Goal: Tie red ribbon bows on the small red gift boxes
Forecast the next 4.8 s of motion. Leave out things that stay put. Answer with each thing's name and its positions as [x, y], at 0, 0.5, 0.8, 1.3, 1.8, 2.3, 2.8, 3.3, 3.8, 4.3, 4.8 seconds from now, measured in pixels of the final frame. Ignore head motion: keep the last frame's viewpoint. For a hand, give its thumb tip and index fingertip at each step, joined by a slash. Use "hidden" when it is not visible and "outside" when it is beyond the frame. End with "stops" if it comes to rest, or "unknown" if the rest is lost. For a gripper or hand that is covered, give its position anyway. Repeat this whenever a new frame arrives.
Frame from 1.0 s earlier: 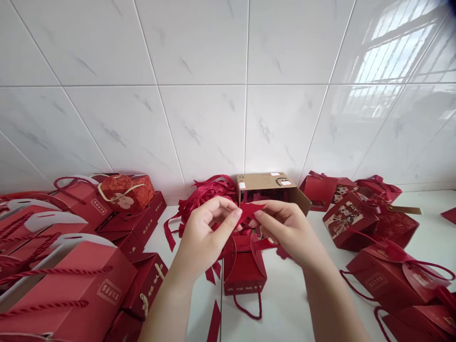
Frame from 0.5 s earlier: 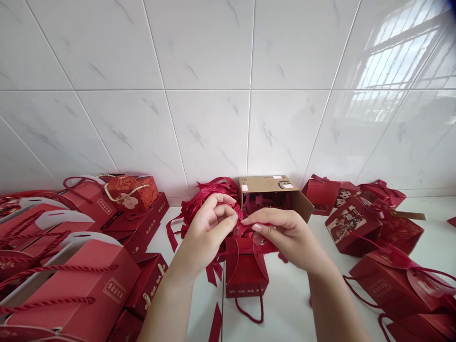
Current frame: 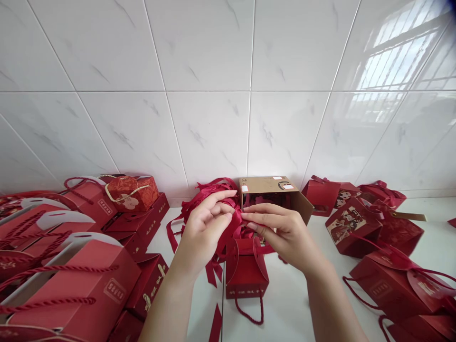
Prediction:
red satin ribbon: [237, 221] [243, 218] [242, 246] [244, 246] [245, 247] [246, 248] [246, 252] [245, 257] [245, 252] [244, 252] [246, 247]
left hand: [234, 211]/[237, 194] [210, 204]/[207, 190] [173, 234]/[182, 227] [225, 250]/[228, 239] [233, 244]/[231, 246] [237, 248]/[225, 257] [226, 257]/[214, 263] [218, 260]/[208, 264] [224, 246]/[211, 252] [232, 244]/[214, 259] [240, 231]/[232, 250]
right hand: [254, 226]/[239, 216] [279, 211]/[274, 219] [306, 235]/[312, 247] [261, 257]/[273, 250] [263, 255]/[268, 252] [260, 245]/[279, 252] [271, 248]/[288, 246] [275, 255]/[287, 253] [273, 248]/[287, 253] [263, 252]/[281, 260] [257, 229]/[265, 246]

